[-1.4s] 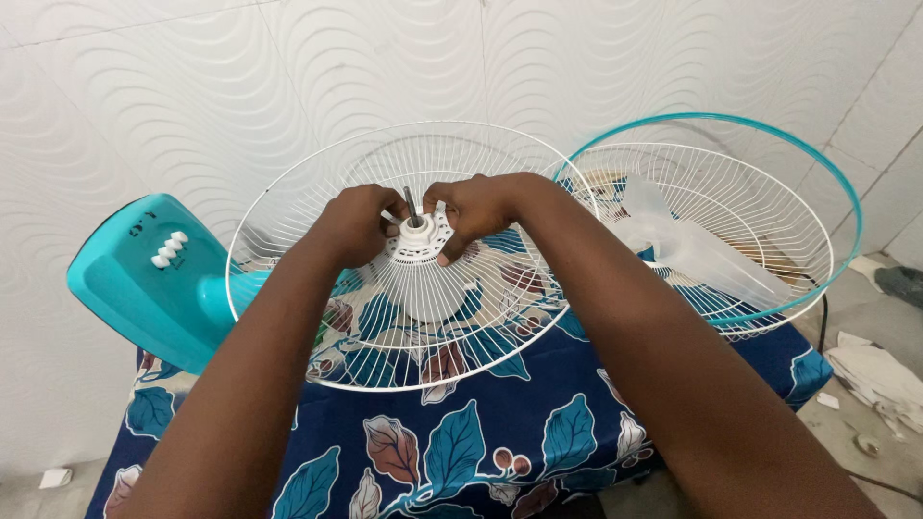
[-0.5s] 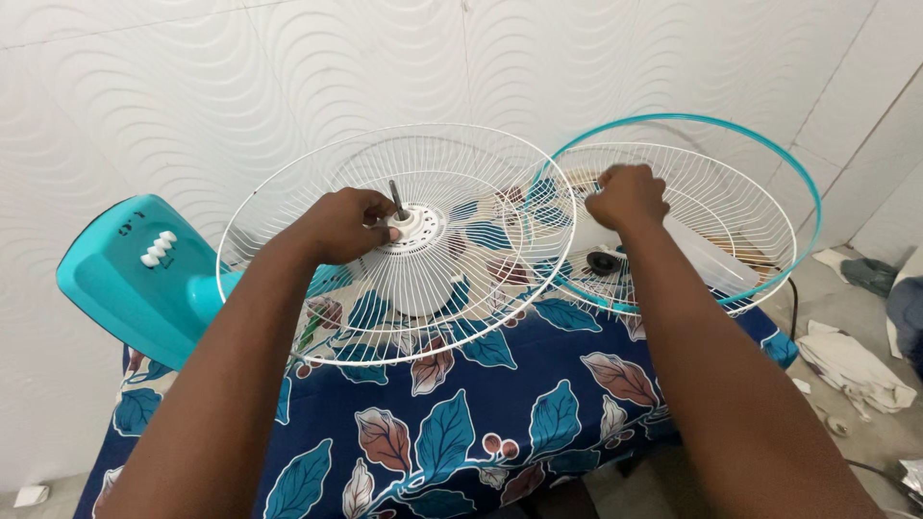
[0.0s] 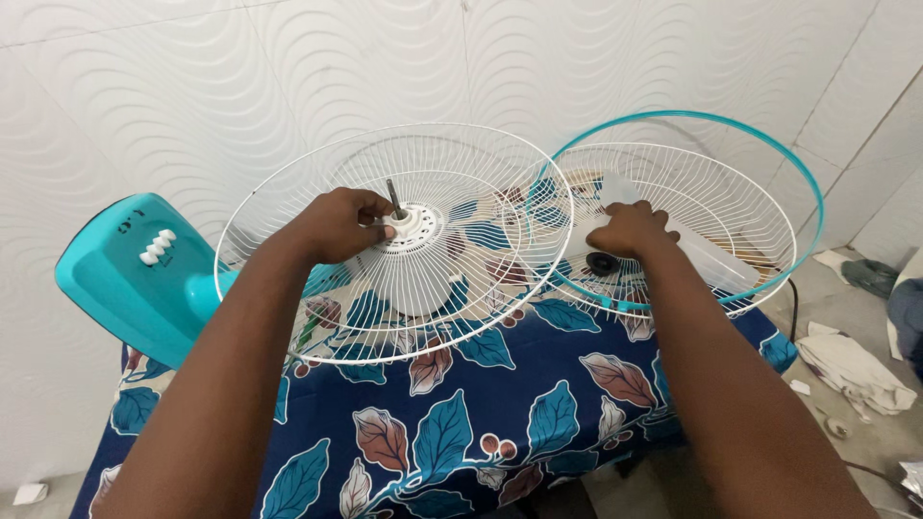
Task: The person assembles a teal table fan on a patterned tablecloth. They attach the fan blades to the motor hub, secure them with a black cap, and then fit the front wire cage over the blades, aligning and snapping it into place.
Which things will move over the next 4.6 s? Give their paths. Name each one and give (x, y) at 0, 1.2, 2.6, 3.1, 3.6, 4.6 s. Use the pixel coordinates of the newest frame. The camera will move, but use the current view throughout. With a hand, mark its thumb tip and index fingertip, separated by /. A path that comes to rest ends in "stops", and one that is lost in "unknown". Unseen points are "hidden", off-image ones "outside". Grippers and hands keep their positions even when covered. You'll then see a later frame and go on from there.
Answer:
translucent white fan blades: (635, 231) (435, 129) (384, 192) (386, 200) (385, 198) (388, 189)
left hand: (390, 236)/(388, 211) (386, 241)/(385, 214) (340, 184)/(367, 208) (368, 202)/(348, 232) (360, 193)/(337, 219) (507, 147)/(495, 114)
right hand: (599, 245)/(611, 213) (485, 123)/(459, 102) (430, 176)/(390, 169) (422, 215)/(395, 189) (419, 208)/(405, 198) (547, 96)/(547, 91)

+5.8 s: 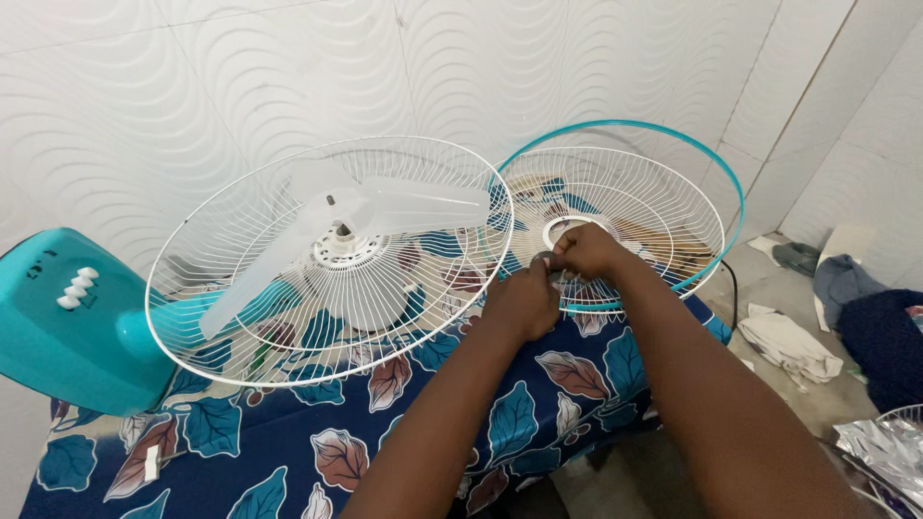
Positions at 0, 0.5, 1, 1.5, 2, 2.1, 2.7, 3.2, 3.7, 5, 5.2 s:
translucent white fan blades: (336, 208) (336, 208) (336, 208) (336, 208) (336, 208) (336, 208) (327, 227) stops
black blade cap: (552, 261) (547, 259) (578, 237) (475, 257) (442, 260) (441, 262) (330, 199) (300, 198) (320, 205) (312, 207) (313, 207)
left hand: (549, 287)/(539, 264) (554, 266)/(545, 244) (593, 251)/(567, 206) (448, 241)/(431, 241) (378, 234)/(360, 234) (363, 226)/(348, 226) (311, 231)/(291, 219) (315, 226)/(300, 184) (316, 216)/(313, 206) (308, 212)/(306, 206) (309, 212)/(308, 200)
right hand: (547, 263)/(557, 263) (559, 242)/(556, 249) (576, 199)/(574, 214) (477, 240)/(491, 231) (441, 239)/(457, 223) (442, 239)/(456, 227) (337, 177)/(355, 179) (324, 197)/(326, 182) (331, 196)/(337, 192) (334, 212)/(322, 191) (333, 216)/(320, 188)

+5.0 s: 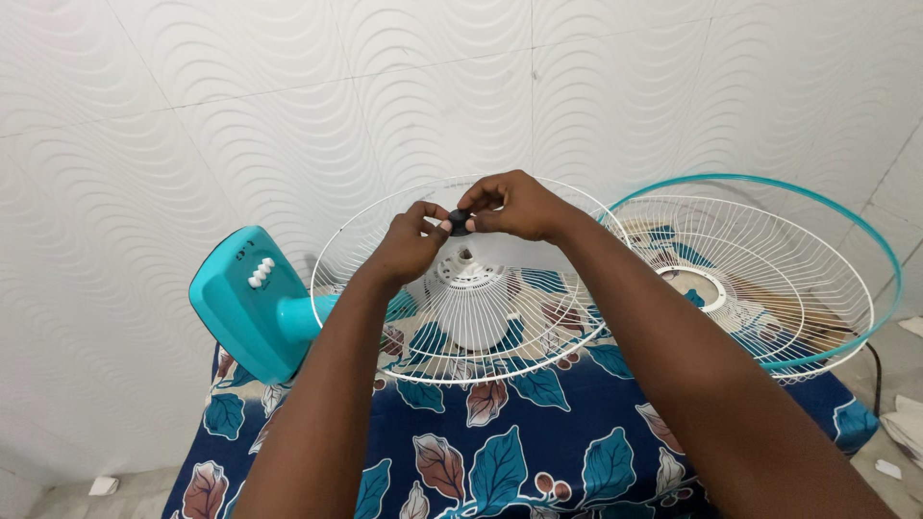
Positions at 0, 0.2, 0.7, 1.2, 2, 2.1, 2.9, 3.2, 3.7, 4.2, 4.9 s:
left hand: (450, 226)/(446, 220) (450, 225)/(448, 215) (446, 224)/(442, 214) (450, 225)/(444, 210) (454, 231)/(451, 214) (456, 231)/(451, 213) (460, 238)/(445, 219) stops

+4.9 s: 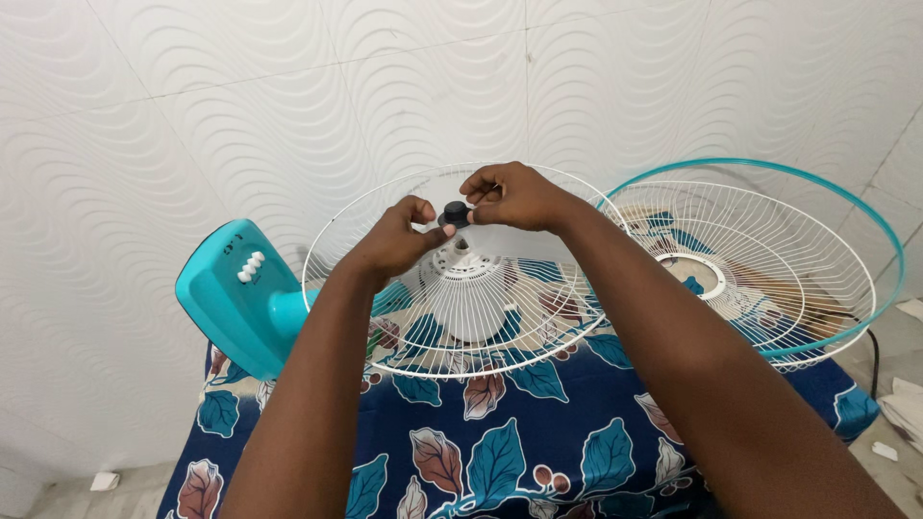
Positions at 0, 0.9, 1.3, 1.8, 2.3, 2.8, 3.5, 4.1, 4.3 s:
translucent white fan blades: (466, 234) (465, 239) (466, 237) (472, 236) (474, 239) (485, 221) (492, 224) (488, 231) (455, 276)
left hand: (456, 233)/(437, 217) (465, 218)/(445, 209) (463, 217)/(453, 209) (473, 214)/(448, 221) (472, 214)/(440, 214) (480, 194)/(443, 219) (475, 202)/(442, 219) stops
right hand: (472, 220)/(467, 195) (470, 237)/(466, 189) (469, 236)/(466, 188) (473, 237)/(465, 189) (475, 241)/(462, 187) (474, 251)/(463, 176) (476, 255)/(468, 176) (476, 238)/(473, 184) (547, 165)/(560, 161)

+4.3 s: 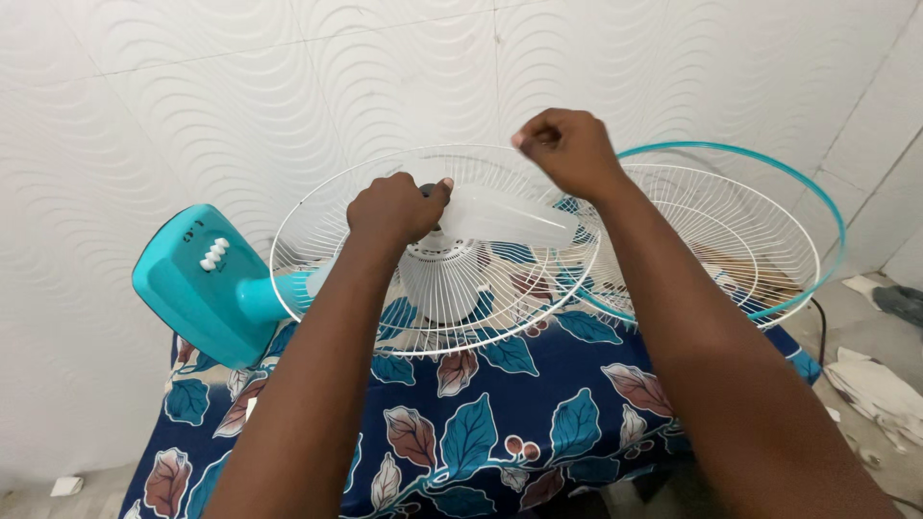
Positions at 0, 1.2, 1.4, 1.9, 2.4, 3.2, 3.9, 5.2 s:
teal cage rim ring: (704, 234) (684, 224) (660, 209) (626, 118) (481, 206) (430, 220) (430, 229) (428, 246)
left hand: (451, 187)/(414, 214) (384, 169)/(379, 189) (390, 171)/(392, 190) (386, 150)/(394, 175) (324, 194)/(328, 191) (257, 233)/(258, 231) (257, 257)/(264, 252) (267, 258)/(261, 266)
right hand: (516, 145)/(529, 141) (575, 166)/(581, 151) (566, 172)/(562, 166) (518, 181)/(505, 178) (420, 287)/(421, 243) (588, 199)/(597, 161) (587, 211)/(590, 180) (587, 211)/(590, 190)

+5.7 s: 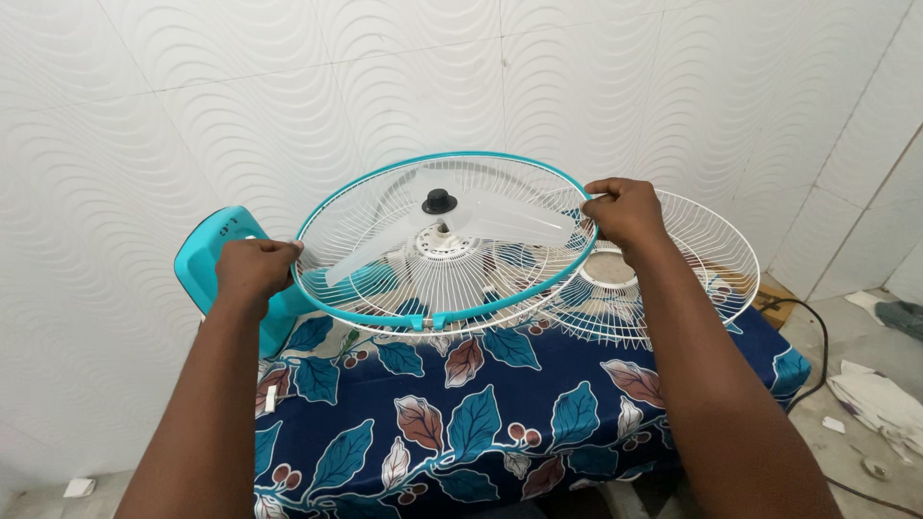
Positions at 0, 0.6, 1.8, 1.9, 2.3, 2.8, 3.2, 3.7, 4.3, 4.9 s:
teal cage rim ring: (446, 236) (446, 240) (446, 239) (445, 239) (446, 240) (447, 242) (448, 247) (445, 259) (449, 258) (452, 264)
left hand: (301, 245)/(294, 257) (299, 255)/(294, 256) (301, 258)/(292, 259) (299, 259)/(292, 262) (300, 261)/(292, 263) (297, 250)/(302, 251) (309, 229)/(305, 250) (321, 207)/(307, 226) (320, 210)/(313, 236) (322, 212)/(314, 239)
right hand: (585, 211)/(587, 192) (588, 215)/(593, 199) (586, 212)/(592, 195) (585, 212)/(592, 194) (587, 209)/(590, 193) (585, 197)/(583, 190) (574, 180)/(576, 194) (576, 183)/(577, 198) (559, 164)/(556, 168) (545, 163)/(547, 169)

